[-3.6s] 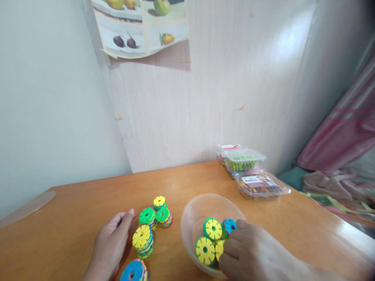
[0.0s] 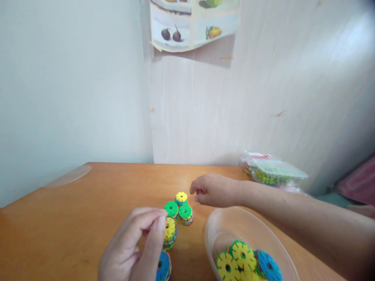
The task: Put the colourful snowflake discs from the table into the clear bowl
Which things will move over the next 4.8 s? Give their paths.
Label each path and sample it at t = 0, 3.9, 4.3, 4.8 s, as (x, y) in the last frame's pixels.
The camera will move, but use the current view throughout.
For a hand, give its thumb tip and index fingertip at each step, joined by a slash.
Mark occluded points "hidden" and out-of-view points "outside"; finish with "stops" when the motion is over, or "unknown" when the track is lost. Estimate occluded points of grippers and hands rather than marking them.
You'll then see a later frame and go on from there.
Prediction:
right hand: (200, 199)/(192, 195) (213, 211)/(213, 218) (185, 222)/(186, 203) (187, 220)/(187, 206)

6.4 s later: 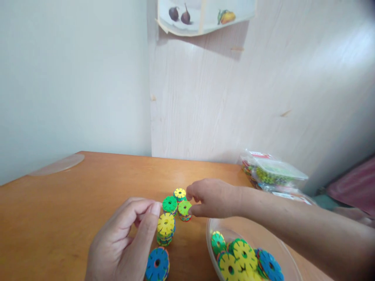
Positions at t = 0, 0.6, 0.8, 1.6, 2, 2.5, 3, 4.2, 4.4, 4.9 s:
lime green snowflake disc: (185, 208) (188, 202) (203, 203) (218, 240) (218, 240) (218, 240) (218, 240) hidden hidden hidden
green snowflake disc: (170, 204) (170, 204) (170, 204) (170, 204) (170, 204) (169, 203) (219, 220) (216, 242) stops
green snowflake disc: hidden hidden hidden hidden hidden hidden (169, 205) (168, 204) (174, 198) (222, 224)
right hand: (192, 212)/(190, 202) (188, 214)/(189, 200) (208, 213)/(199, 198) (221, 212)/(221, 211) (181, 210)/(172, 198) (174, 211)/(168, 202) (227, 230)/(218, 217) (171, 214)/(166, 203) (178, 210)/(171, 199) (230, 238)/(219, 220)

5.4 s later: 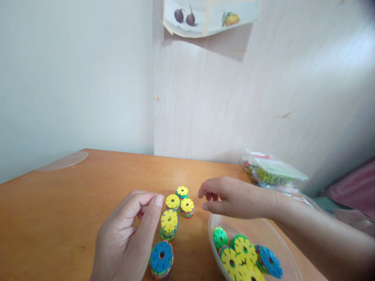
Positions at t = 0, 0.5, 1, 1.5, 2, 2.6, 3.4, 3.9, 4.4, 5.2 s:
yellow snowflake disc: (172, 201) (172, 201) (202, 205) (220, 237) (220, 237) (220, 237) hidden hidden hidden hidden
yellow snowflake disc: hidden hidden (173, 202) (173, 202) (173, 202) (192, 201) (221, 236) (221, 236) (221, 236) hidden
yellow snowflake disc: (182, 191) (182, 191) (182, 191) (182, 191) (182, 191) (182, 191) (182, 191) (181, 189) (201, 193) (221, 237)
right hand: (208, 207)/(201, 201) (176, 212)/(167, 198) (210, 217)/(197, 202) (228, 216)/(220, 210) (181, 210)/(171, 196) (198, 213)/(189, 200) (210, 201)/(205, 195) (181, 200)/(179, 187) (204, 202)/(196, 190) (202, 201)/(199, 193)

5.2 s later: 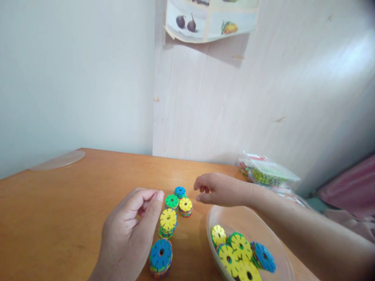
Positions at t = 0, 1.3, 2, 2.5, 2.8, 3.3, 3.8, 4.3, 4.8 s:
yellow snowflake disc: (168, 219) (168, 219) (167, 218) (202, 214) (218, 235) (218, 235) (218, 235) hidden hidden
yellow snowflake disc: hidden hidden hidden (167, 221) (167, 221) (167, 221) (168, 220) (220, 220) (222, 234)
left hand: (164, 197)/(162, 204) (163, 197)/(162, 202) (159, 196)/(161, 205) (161, 197)/(161, 203) (161, 197)/(162, 202) (160, 197)/(161, 204) (159, 196)/(161, 204) (164, 198)/(163, 202) (173, 205)/(169, 208)
right hand: (200, 200)/(197, 193) (225, 219)/(218, 210) (167, 236)/(166, 212) (210, 227)/(199, 211) (229, 236)/(221, 217) (182, 232)/(177, 216) (168, 235)/(169, 215) (227, 233)/(216, 213) (262, 220)/(259, 213)

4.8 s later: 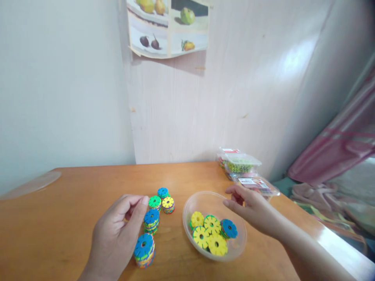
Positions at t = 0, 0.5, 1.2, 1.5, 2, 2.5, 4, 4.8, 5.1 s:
clear plastic bowl: (214, 226) (213, 226) (210, 230) (205, 225) stops
yellow snowflake disc: (212, 224) (212, 224) (211, 226) (205, 219) stops
yellow snowflake disc: (197, 219) (197, 219) (197, 240) stops
blue snowflake disc: (163, 192) (163, 192) (163, 192) (163, 192) (163, 192) (162, 192) (188, 218) (187, 222) (187, 222)
left hand: (148, 203)/(147, 207) (155, 206)/(155, 210) (149, 204)/(149, 209) (148, 201)/(149, 207) (137, 194)/(138, 204) (135, 194)/(137, 204) (138, 194)/(139, 201) (136, 194)/(137, 202) (135, 194)/(135, 204)
right hand: (227, 202)/(227, 197) (231, 206)/(223, 200) (207, 199)/(203, 195) (196, 196)/(190, 193) (179, 191)/(173, 188) (164, 201)/(161, 190) (187, 222)/(191, 212) (169, 200)/(162, 195) (156, 210)/(152, 197)

